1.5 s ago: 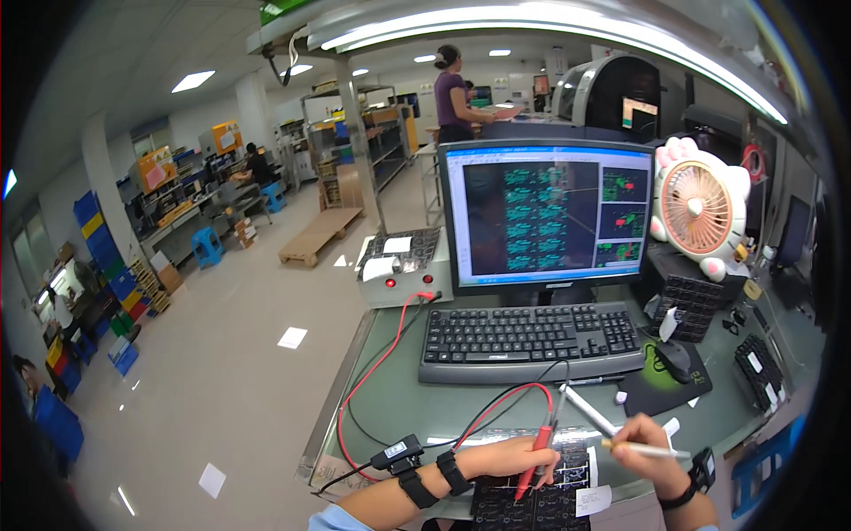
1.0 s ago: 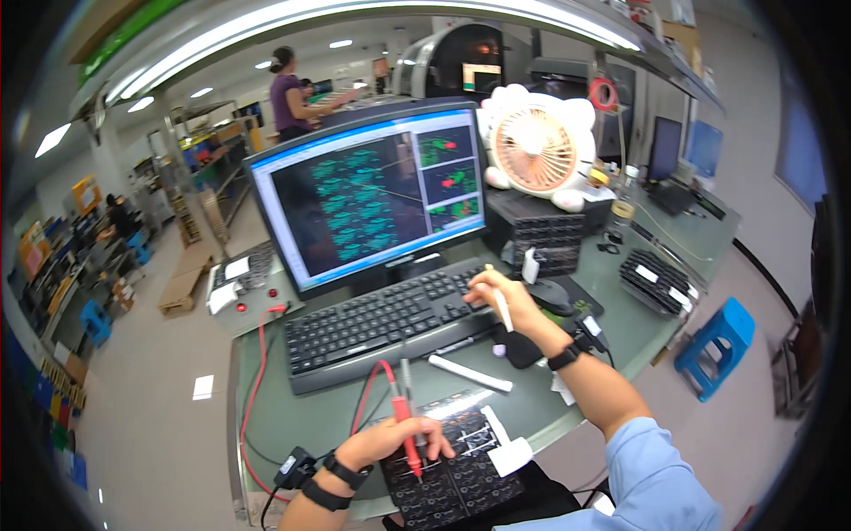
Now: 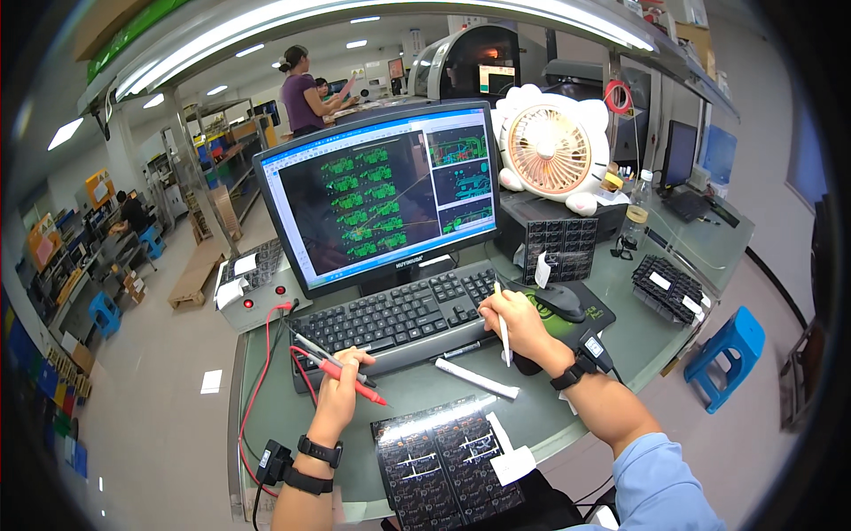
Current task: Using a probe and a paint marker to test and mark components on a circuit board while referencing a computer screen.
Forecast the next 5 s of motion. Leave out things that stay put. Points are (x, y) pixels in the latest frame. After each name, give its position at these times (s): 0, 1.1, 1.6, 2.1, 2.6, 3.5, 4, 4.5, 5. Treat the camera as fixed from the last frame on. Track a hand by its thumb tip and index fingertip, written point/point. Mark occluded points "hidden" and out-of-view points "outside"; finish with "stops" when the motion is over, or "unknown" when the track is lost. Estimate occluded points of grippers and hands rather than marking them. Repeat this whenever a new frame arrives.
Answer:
red test probe: (351, 381) (377, 418) (378, 412) (363, 406) (389, 426) (361, 398) stops
gray test probe: (334, 361) (378, 387) (382, 387) (364, 379) (395, 400) (357, 373) stops
white craft knife with yellow collar: (503, 325) (504, 317) (505, 324) (488, 372) (476, 378) (474, 375) (478, 382) (476, 394) (474, 395)
black circuit board panel with paper label: (445, 467) (446, 465) (435, 443) (429, 435) (426, 435) (409, 424) stops
left hand: (347, 358)/(369, 365) (394, 398)/(415, 434) (398, 392)/(408, 424) (376, 385)/(387, 424) (413, 412)/(407, 444) (378, 378)/(379, 405) stops
right hand: (483, 313)/(485, 311) (485, 305)/(488, 303) (483, 313)/(486, 310) (462, 376)/(469, 366) (459, 392)/(463, 378) (446, 381)/(447, 367) (449, 393)/(444, 377) (453, 407)/(443, 395) (454, 404)/(450, 393)

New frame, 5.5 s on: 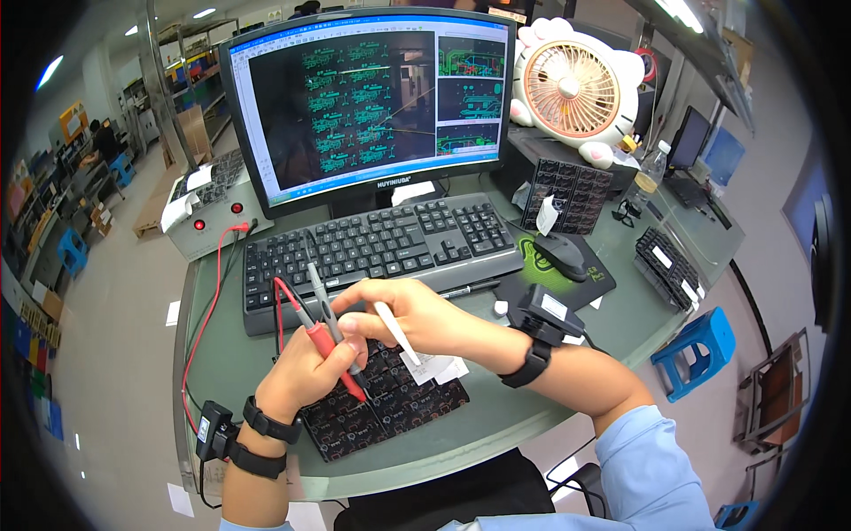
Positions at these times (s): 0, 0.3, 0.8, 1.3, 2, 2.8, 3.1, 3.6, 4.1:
red test probe: (336, 362) (334, 355) (322, 348) (324, 346) (324, 346) (370, 381) stops
gray test probe: (332, 320) (375, 288) (483, 317) (480, 328) (477, 328) (484, 331) stops
white craft knife with yellow collar: (392, 327) (406, 305) (503, 326) (492, 348) (490, 345) (485, 351) stops
left hand: (355, 338)/(357, 363) (346, 320)/(360, 362) (327, 306)/(350, 362) (331, 307)/(350, 361) (336, 307)/(352, 358) (411, 383)/(403, 367) stops
right hand: (342, 323)/(341, 318) (358, 298)/(382, 300) (458, 338)/(463, 341) (444, 369)/(459, 357) (442, 357)/(460, 349) (441, 365)/(457, 356) (438, 366)/(455, 358) stops

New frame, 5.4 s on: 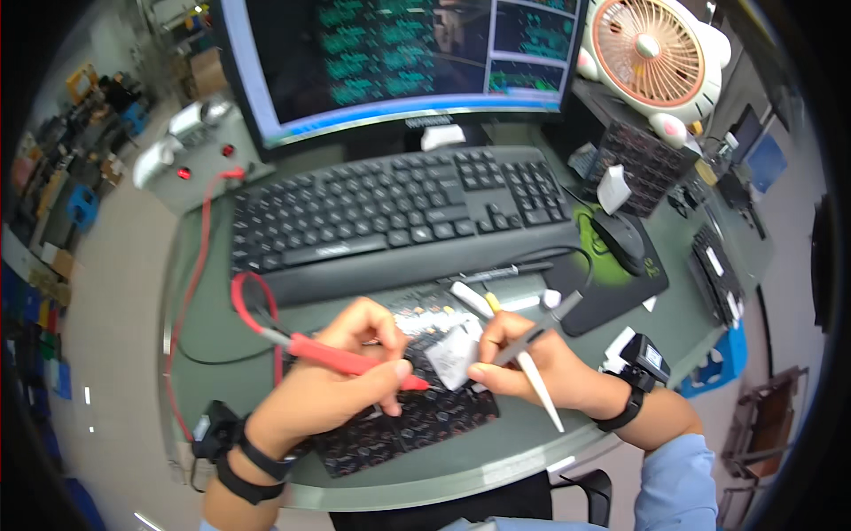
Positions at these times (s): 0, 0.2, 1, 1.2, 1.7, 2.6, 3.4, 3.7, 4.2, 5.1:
red test probe: (356, 365) (365, 362) (379, 381) (400, 397) (281, 289) (300, 300) (272, 297) (258, 296) (277, 303) (300, 316)
gray test probe: (529, 337) (530, 337) (516, 347) (457, 362) (262, 246) (288, 243) (159, 273) (237, 248) (267, 270) (298, 278)
white craft knife with yellow collar: (525, 362) (532, 362) (531, 370) (519, 389) (498, 371) (503, 381) (490, 337) (536, 292) (544, 284) (562, 322)
black circuit board panel with paper label: (398, 389) (398, 389) (398, 389) (398, 389) (398, 389) (379, 389) (315, 430) (427, 387) (459, 374) (459, 374)
left hand: (409, 367)/(393, 347) (415, 364)/(397, 347) (429, 395)/(440, 368) (443, 413)/(448, 380) (301, 270)/(329, 301) (316, 283)/(343, 306) (189, 315)/(225, 356) (267, 261)/(288, 305) (289, 269)/(315, 308) (321, 284)/(341, 336)
right hand: (469, 378)/(490, 367) (477, 375)/(498, 365) (476, 384)/(470, 372) (459, 408)/(448, 385) (437, 389)/(464, 370) (441, 400)/(468, 384) (422, 326)/(412, 295) (469, 286)/(472, 289) (502, 282)/(508, 261) (507, 319)/(507, 288)

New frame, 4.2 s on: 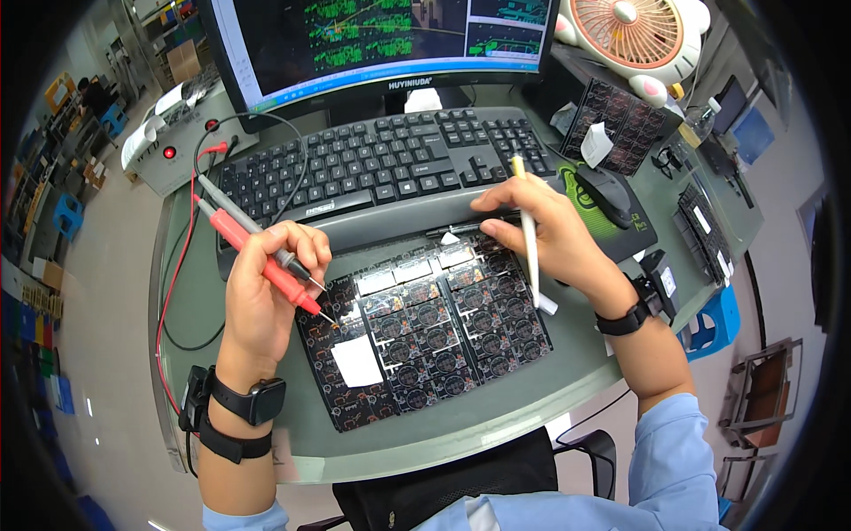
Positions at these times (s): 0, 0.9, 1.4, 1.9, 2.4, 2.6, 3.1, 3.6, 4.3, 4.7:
red test probe: (263, 262) (287, 272) (302, 277) (304, 276) (304, 278) (304, 277) (305, 277) (304, 279) (305, 282) (311, 282)
gray test probe: (253, 228) (284, 234) (302, 239) (302, 236) (302, 238) (304, 236) (306, 237) (304, 239) (302, 233) (309, 240)
white craft knife with yellow collar: (529, 232) (550, 263) (557, 284) (558, 282) (549, 277) (549, 279) (545, 283) (542, 287) (539, 292) (535, 291)
left hand: (275, 226)/(302, 263) (307, 238)/(328, 290) (323, 247)/(341, 300) (325, 246)/(343, 301) (326, 248)/(342, 300) (327, 247)/(343, 301) (331, 250)/(347, 302) (329, 253)/(346, 303) (329, 256)/(347, 305) (335, 258)/(347, 304)
right hand: (488, 232)/(492, 210) (495, 262)/(492, 235) (500, 301)/(478, 248) (501, 299)/(476, 245) (496, 289)/(498, 252) (495, 292)/(495, 255) (488, 303)/(494, 261) (482, 310)/(490, 266) (483, 314)/(483, 270) (476, 305)/(484, 267)

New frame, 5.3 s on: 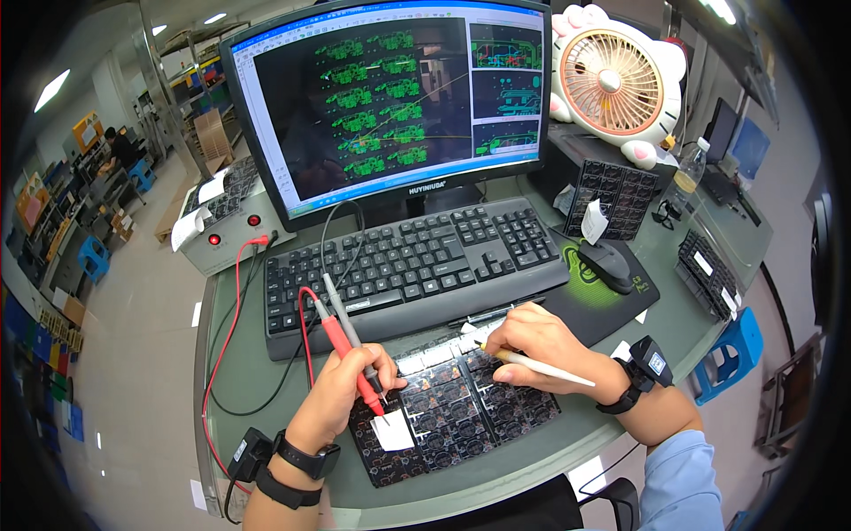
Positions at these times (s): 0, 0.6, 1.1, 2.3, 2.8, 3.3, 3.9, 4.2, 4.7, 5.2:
red test probe: (352, 365) (352, 366) (351, 368) (349, 363) (355, 362) (308, 361) (281, 345) (294, 350) stops
gray test probe: (348, 329) (348, 330) (349, 332) (348, 331) (353, 329) (296, 325) (278, 326) (272, 323) (285, 321) (287, 326)
white craft knife with yellow collar: (540, 366) (538, 366) (538, 367) (540, 366) (583, 390) (596, 305) (545, 331) (709, 278) (698, 269) (643, 195)
black circuit board panel with paper label: (473, 397) (473, 397) (473, 397) (473, 397) (473, 397) (464, 373) (425, 280) (735, 280) (716, 269) (705, 271)
left hand: (371, 345)/(385, 384) (370, 346)/(383, 384) (370, 347)/(383, 386) (367, 342)/(381, 384) (371, 342)/(384, 380) (317, 329)/(363, 352) (269, 316)/(306, 286) (278, 312)/(315, 297) (296, 311)/(330, 310) (303, 315)/(336, 323)
right hand: (490, 382)/(495, 349) (489, 381)/(495, 351) (487, 383)/(495, 354) (487, 380)/(495, 351) (552, 374)/(567, 368) (541, 302)/(554, 288) (490, 309)/(473, 286) (708, 261)/(704, 235) (686, 256)/(693, 244) (633, 181)/(635, 176)

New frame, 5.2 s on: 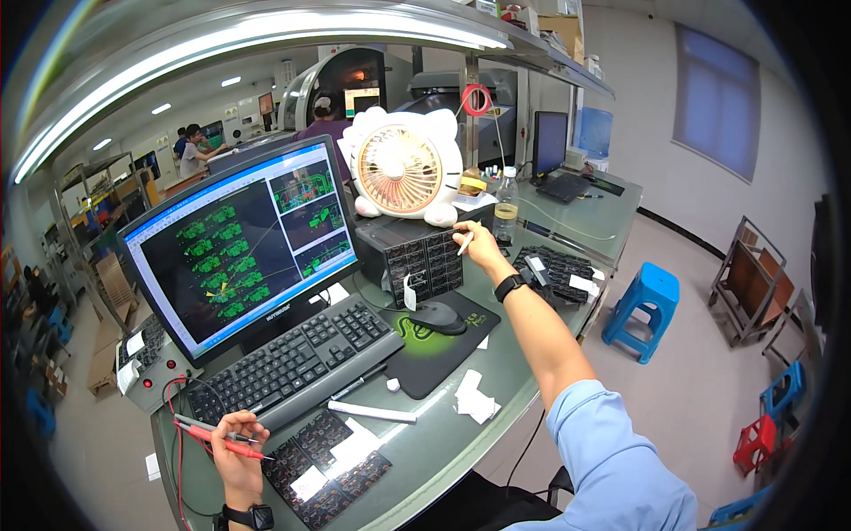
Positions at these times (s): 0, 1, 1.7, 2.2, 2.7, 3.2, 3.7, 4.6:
red test probe: (225, 443) (228, 438) (253, 437) (251, 436) (287, 457) (297, 455) (298, 456) (290, 448)
gray test probe: (213, 429) (218, 425) (242, 422) (237, 422) (277, 441) (287, 440) (286, 439) (278, 429)
white craft knife with yellow collar: (467, 242) (587, 239) (373, 402) (376, 392) (390, 332) (384, 318) (377, 306) (399, 319)
black circuit board panel with paper label: (425, 267) (548, 274) stops
left hand: (220, 419)/(243, 420) (225, 415)/(243, 419) (257, 417)/(280, 432) (255, 416)/(277, 432) (308, 448)/(320, 459) (314, 447)/(326, 459) (315, 447)/(327, 458) (306, 434)/(320, 450)
right hand: (452, 236)/(455, 230) (580, 229)/(582, 227) (351, 403)/(345, 397) (349, 392)/(345, 386) (363, 318)/(359, 315) (365, 315)/(364, 315) (361, 300)/(363, 300) (384, 313)/(381, 304)

